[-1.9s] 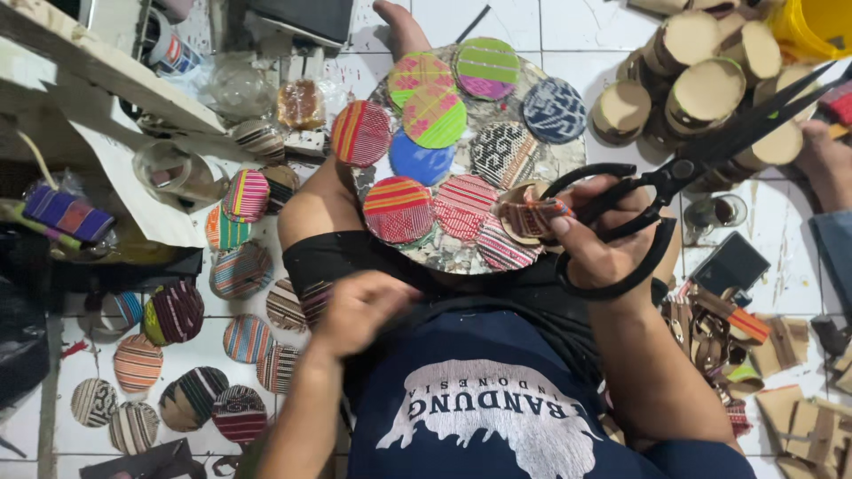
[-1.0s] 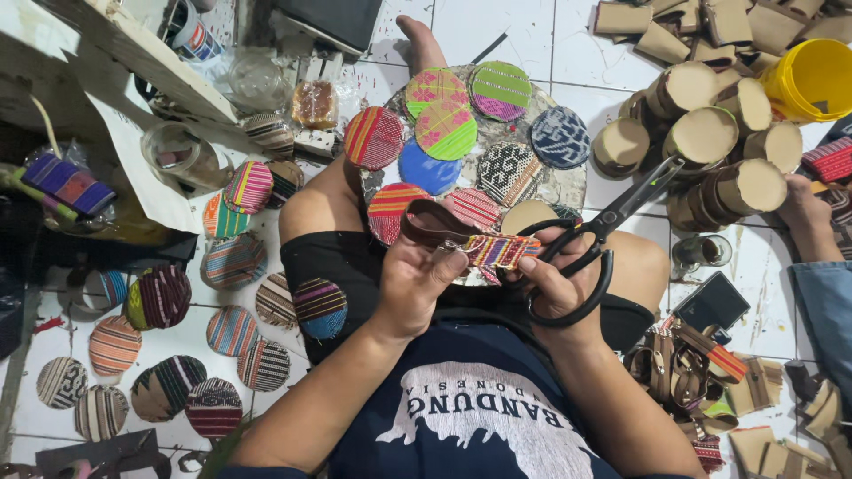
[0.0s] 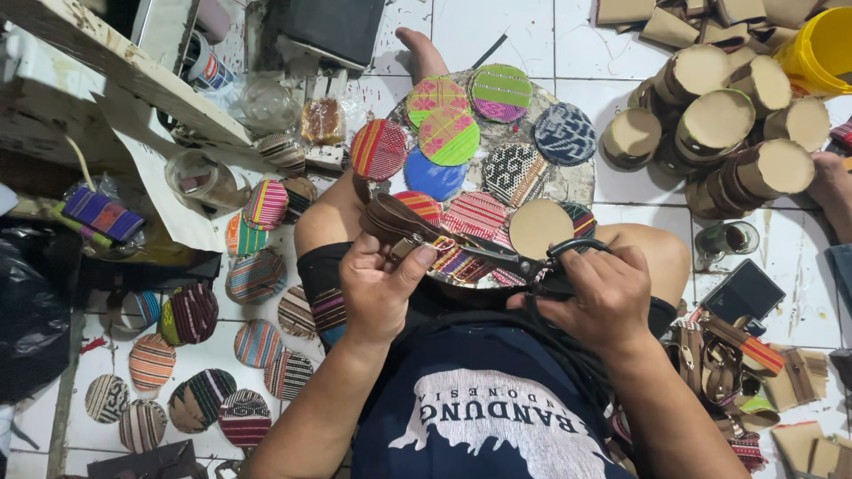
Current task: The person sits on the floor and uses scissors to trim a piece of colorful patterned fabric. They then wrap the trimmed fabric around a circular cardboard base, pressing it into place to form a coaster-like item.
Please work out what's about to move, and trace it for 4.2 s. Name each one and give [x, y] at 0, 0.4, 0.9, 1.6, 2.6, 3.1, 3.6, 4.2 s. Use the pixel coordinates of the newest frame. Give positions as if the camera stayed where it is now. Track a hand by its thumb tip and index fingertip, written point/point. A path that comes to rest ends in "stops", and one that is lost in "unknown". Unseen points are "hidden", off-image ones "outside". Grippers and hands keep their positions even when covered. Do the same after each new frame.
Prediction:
black-handled scissors: [527, 267] [524, 270] [518, 274] [519, 272] [575, 244] [571, 244] [569, 247] [559, 249]
brown zipper loop with patterned fabric panel: [426, 242] [430, 245] [440, 250] [446, 250] [463, 259] [462, 260] [463, 266] [483, 267]
left hand: [433, 250]/[409, 217] [436, 250]/[417, 219] [445, 251]/[429, 224] [445, 251]/[430, 227] [421, 248]/[425, 223] [420, 238]/[413, 226] [422, 241]/[415, 234] [493, 271]/[480, 260]
right hand: [526, 303]/[554, 251] [510, 294]/[551, 252] [511, 300]/[545, 259] [504, 314]/[540, 275] [514, 285]/[527, 253] [515, 281]/[527, 251] [515, 285]/[529, 253] [494, 286]/[513, 251]

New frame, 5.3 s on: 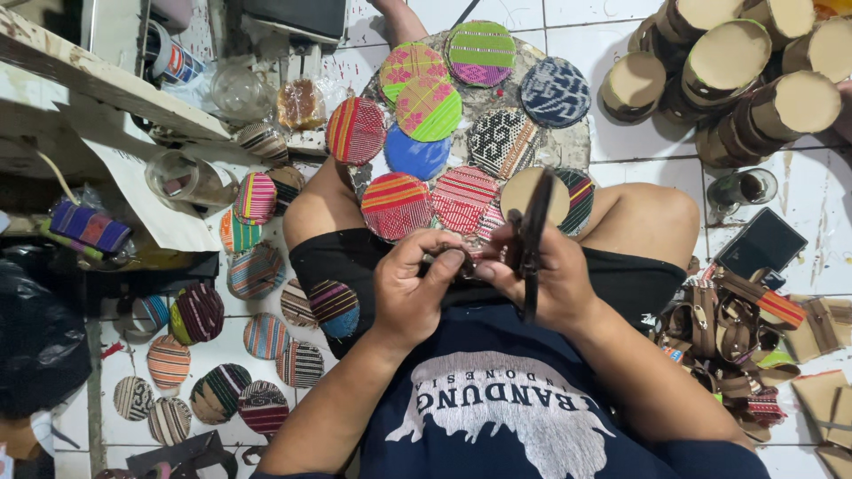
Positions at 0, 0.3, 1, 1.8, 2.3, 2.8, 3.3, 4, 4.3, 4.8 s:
black-handled scissors: [531, 237] [501, 263] [498, 267] [540, 257] [554, 238] [585, 223] [580, 241] [584, 246] [585, 243] [583, 218]
brown zipper loop with patterned fabric panel: [459, 262] [435, 264] [436, 267] [455, 261] [473, 254] [479, 252] [471, 241] [488, 238] [494, 241] [475, 248]
left hand: [458, 248]/[458, 242] [449, 258]/[449, 247] [454, 264]/[455, 261] [463, 258]/[463, 251] [489, 269]/[483, 239] [494, 263]/[485, 238] [482, 248]/[467, 243] [478, 272]/[489, 241] [500, 275]/[497, 241] [487, 250]/[483, 237]
right hand: [480, 267]/[493, 236] [481, 313]/[513, 238] [478, 319]/[517, 252] [501, 284]/[519, 235] [492, 266]/[501, 236] [510, 258]/[524, 223] [491, 256]/[519, 226] [490, 258]/[519, 221] [507, 246]/[532, 217] [493, 257]/[513, 222]

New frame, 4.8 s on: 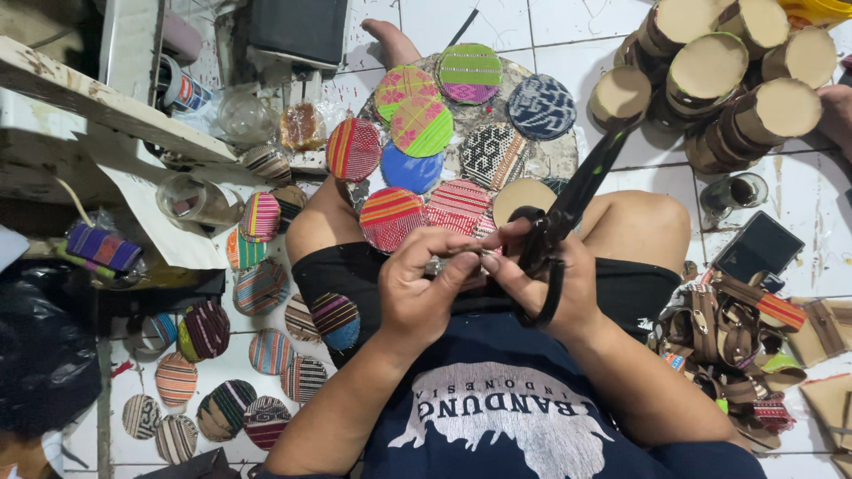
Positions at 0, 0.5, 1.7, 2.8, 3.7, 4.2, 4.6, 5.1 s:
black-handled scissors: [560, 221] [497, 260] [490, 266] [534, 179] [522, 181] stops
brown zipper loop with patterned fabric panel: [466, 255] [443, 263] [443, 271] [457, 201] stops
red fabric disc with yellow stripes: [394, 220] [394, 220] [394, 220] [394, 220] [394, 220] [394, 220] [386, 225] [398, 190]
left hand: [473, 255]/[469, 243] [437, 252]/[444, 247] [453, 262]/[463, 256] [431, 243]/[429, 231] [395, 306]/[401, 298] [357, 287]/[369, 288] [373, 266]/[357, 241] [393, 264]/[380, 238]
right hand: [482, 262]/[499, 229] [476, 316]/[508, 234] [471, 311]/[515, 258] [539, 203]/[557, 177] [407, 344]/[381, 304] [408, 254]/[396, 245] [387, 257]/[378, 232] [412, 207]/[407, 199]

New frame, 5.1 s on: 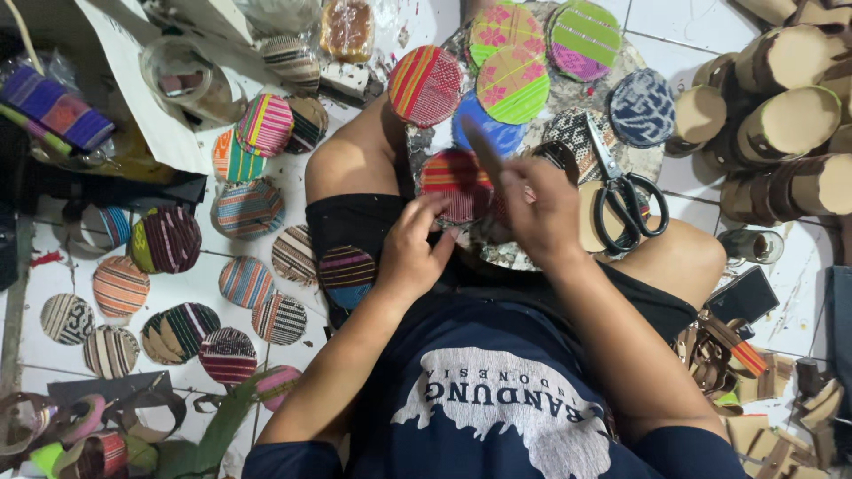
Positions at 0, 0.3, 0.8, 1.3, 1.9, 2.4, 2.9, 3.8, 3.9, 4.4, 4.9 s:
red fabric disc with yellow stripes: [482, 149] [531, 170] [528, 219] [542, 255] [553, 220] [540, 234] [558, 255] [569, 289] [568, 288] [569, 293] [566, 296]
left hand: [453, 231]/[450, 199] [504, 254]/[468, 188] [518, 235]/[531, 211] [519, 256]/[552, 238] [540, 264]/[546, 243] [581, 307]/[572, 273] [560, 294]/[557, 267] [562, 311]/[554, 318] [565, 310]/[556, 315] [576, 320]/[565, 321] [575, 321]/[561, 327]
right hand: [507, 176]/[504, 166] [575, 180]/[564, 187] [591, 244]/[614, 198] [592, 258]/[600, 240] [580, 276]/[566, 252] [565, 263]/[600, 204] [586, 275]/[590, 261] [597, 314]/[599, 307] [591, 319]/[591, 311] [586, 315]/[590, 308] [584, 317]/[588, 310]

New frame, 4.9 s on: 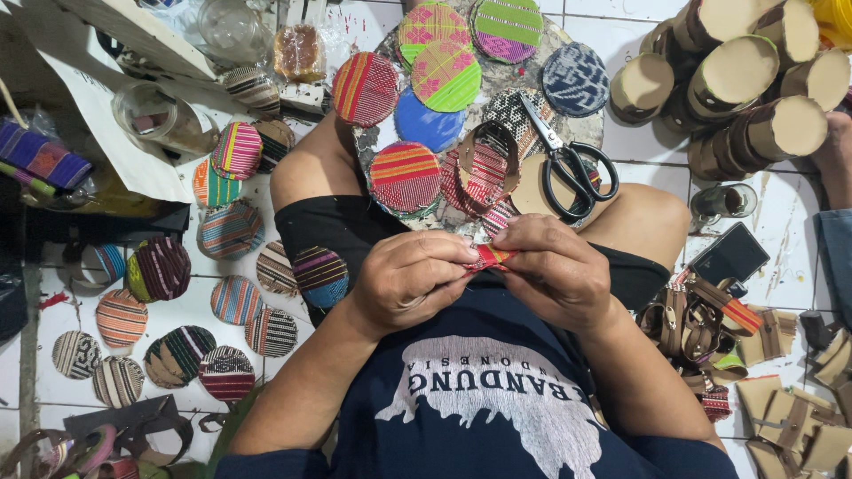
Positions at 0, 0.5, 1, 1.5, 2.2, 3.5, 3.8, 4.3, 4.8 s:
black-handled scissors: [554, 146] [554, 146] [554, 146] [554, 146] [554, 146] [509, 259] [512, 260] [514, 260] [562, 232]
red fabric disc with yellow stripes: [487, 255] [480, 258] [489, 232] [482, 235] [445, 234] [430, 257] [434, 258] [442, 262] [465, 268]
left hand: [480, 271]/[468, 278] [480, 263]/[469, 270] [485, 243]/[478, 206] [464, 211]/[460, 195] [452, 213]/[451, 205] [459, 259]/[453, 256] [460, 264]/[454, 259] [465, 262]/[456, 256] [483, 255]/[481, 249]
right hand: [495, 269]/[499, 263] [486, 263]/[484, 254] [524, 233]/[519, 231] [509, 231]/[511, 231] [496, 231]/[500, 222] [495, 304]/[529, 238] [498, 299]/[532, 246] [503, 305]/[531, 251] [493, 272]/[506, 247]

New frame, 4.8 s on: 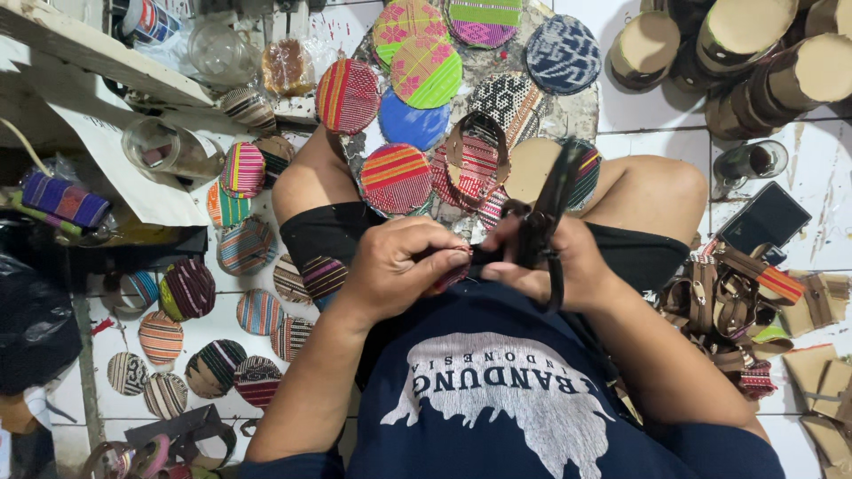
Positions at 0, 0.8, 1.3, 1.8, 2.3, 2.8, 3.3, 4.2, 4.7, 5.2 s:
black-handled scissors: [543, 224] [583, 170] [541, 190] [527, 208] [527, 212] [507, 229] [492, 239] [494, 240] [574, 213] [599, 207]
red fabric disc with yellow stripes: [449, 270] [463, 205] [467, 211] [456, 217] [454, 227] [434, 244] [424, 242] [422, 245] [345, 237] [301, 225]
left hand: [466, 256]/[464, 249] [471, 218]/[451, 191] [466, 215]/[453, 201] [452, 216]/[437, 187] [458, 220]/[450, 205] [440, 223]/[436, 214] [449, 246]/[442, 236] [442, 244]/[438, 241] [356, 232]/[310, 188] [290, 223]/[287, 219]
right hand: [482, 270]/[493, 243] [493, 220]/[522, 189] [465, 243]/[483, 212] [469, 250]/[490, 219] [468, 257]/[487, 226] [465, 269]/[477, 229] [476, 294]/[515, 217] [485, 291]/[526, 239] [549, 243]/[558, 209] [582, 230]/[581, 224]

